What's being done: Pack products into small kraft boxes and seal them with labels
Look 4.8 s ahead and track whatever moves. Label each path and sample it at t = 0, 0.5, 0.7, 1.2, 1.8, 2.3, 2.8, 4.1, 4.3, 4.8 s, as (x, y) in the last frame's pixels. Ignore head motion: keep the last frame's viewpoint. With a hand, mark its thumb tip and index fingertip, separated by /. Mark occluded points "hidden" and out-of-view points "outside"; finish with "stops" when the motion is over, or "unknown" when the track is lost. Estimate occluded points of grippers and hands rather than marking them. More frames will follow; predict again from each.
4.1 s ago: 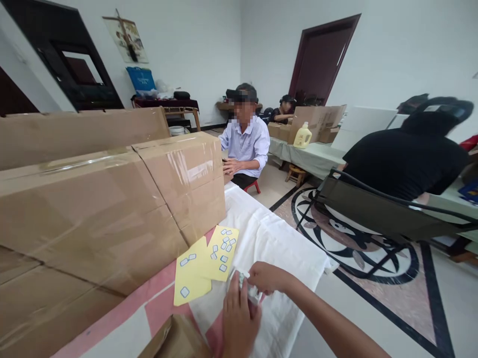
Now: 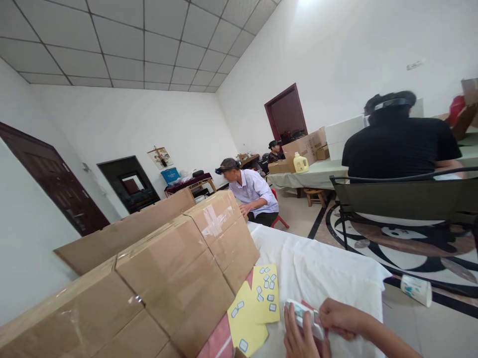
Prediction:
long kraft box: (239, 354) (239, 354) (239, 354) (239, 354) (239, 354) (239, 354) (239, 354) outside outside outside
left hand: (324, 333)/(308, 314) (323, 333)/(309, 312) (320, 334)/(309, 312) (319, 335)/(309, 311) (311, 336)/(303, 311) unknown
right hand: (312, 323)/(332, 331) (311, 313)/(332, 331) (312, 314)/(331, 331) (323, 329)/(328, 332) (325, 330)/(327, 333) outside outside/(253, 333) outside outside outside

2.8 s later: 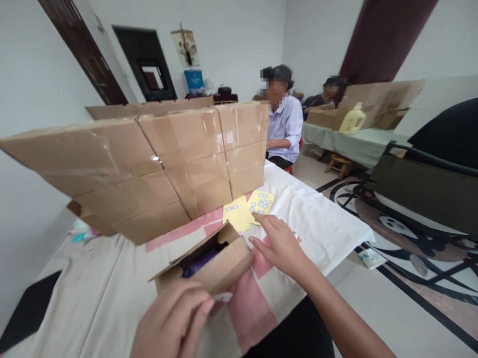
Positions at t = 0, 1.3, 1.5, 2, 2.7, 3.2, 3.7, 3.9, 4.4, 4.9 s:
long kraft box: (209, 265) (198, 272) (198, 273) (205, 266) (209, 266) (209, 268) (208, 269) (208, 268) (206, 269) (203, 271)
strip of clear tape: (222, 296) (202, 267) (214, 253) (221, 247) (227, 242) (228, 244) (228, 240) (227, 238) (226, 236) (226, 232)
left hand: (199, 299)/(205, 305) (203, 246)/(188, 262) (215, 240)/(203, 253) (223, 229)/(214, 245) (229, 240)/(220, 244) (230, 244)/(221, 244) (230, 243)/(220, 243) (229, 239)/(221, 242) (227, 239)/(219, 239) (226, 236)/(219, 240)
right hand: (250, 241)/(248, 220) (223, 251)/(210, 242) (226, 248)/(212, 243) (236, 248)/(225, 241) (243, 244)/(227, 238) (241, 243)/(227, 239) (240, 243)/(227, 239) (240, 244)/(227, 239) (239, 245)/(228, 239) (239, 247)/(229, 249)

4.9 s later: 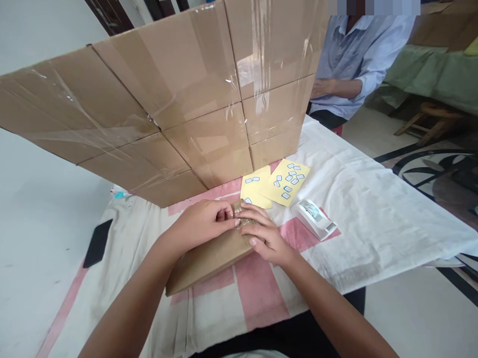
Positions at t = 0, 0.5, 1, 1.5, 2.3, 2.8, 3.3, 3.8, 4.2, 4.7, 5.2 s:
long kraft box: (211, 252) (210, 249) (208, 256) (212, 254) (191, 244) stops
strip of clear tape: (238, 214) (240, 217) (236, 221) (222, 225) stops
yellow sheet with many labels: (288, 181) (288, 181) (288, 181) (288, 181) (279, 178) (276, 187) (278, 191) (289, 193) (289, 195) (312, 202) (306, 177)
small blue-bordered label: hidden hidden hidden hidden hidden (291, 185) (288, 192) (286, 200) (284, 207) (262, 197) (262, 198)
left hand: (236, 222)/(227, 224) (240, 216)/(228, 213) (236, 222)/(240, 202) (226, 213)/(233, 204) (302, 248)/(319, 230) (290, 199)/(285, 185) (286, 198)/(289, 194) (287, 206)/(295, 198) (282, 205)/(291, 201) (262, 196)/(265, 192) (266, 195)/(268, 193)
right hand: (249, 241)/(238, 237) (249, 237)/(240, 238) (250, 244)/(237, 240) (282, 253)/(271, 244) (291, 165)/(290, 168) (294, 193)/(290, 201) (289, 204)/(278, 208) (293, 211)/(279, 211) (293, 215)/(278, 214) (326, 185)/(319, 189) (300, 177)/(300, 167)

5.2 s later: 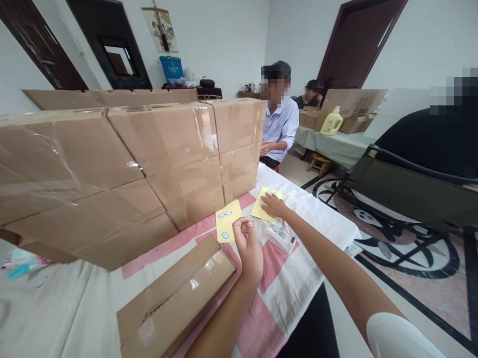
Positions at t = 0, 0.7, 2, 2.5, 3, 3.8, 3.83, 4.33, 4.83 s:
long kraft box: (176, 296) (176, 296) (176, 296) (196, 301) (197, 310) stops
yellow sheet with many labels: (267, 205) (253, 202) (257, 200) stops
small blue-bordered label: (246, 226) (248, 224) (280, 241) (249, 256) (243, 286) (237, 288) (237, 288) (234, 291) (232, 291)
left hand: (250, 222)/(249, 221) (250, 220)/(252, 221) (273, 268)/(269, 265) (168, 302)/(175, 271) (180, 304)/(183, 271) stops
right hand: (263, 206)/(261, 198) (250, 197)/(252, 191) (281, 239)/(281, 249) (251, 256)/(247, 260) (248, 280)/(241, 274) (238, 281)/(237, 291) (237, 282)/(237, 292) (233, 286)/(236, 296) (240, 296)/(230, 289)

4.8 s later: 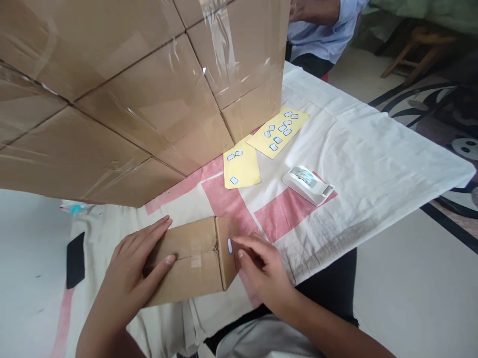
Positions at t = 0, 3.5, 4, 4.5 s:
long kraft box: (193, 260) (403, 139) (308, 80) (308, 80)
right hand: (239, 251)/(227, 244) (474, 198)/outside (288, 57)/outside outside

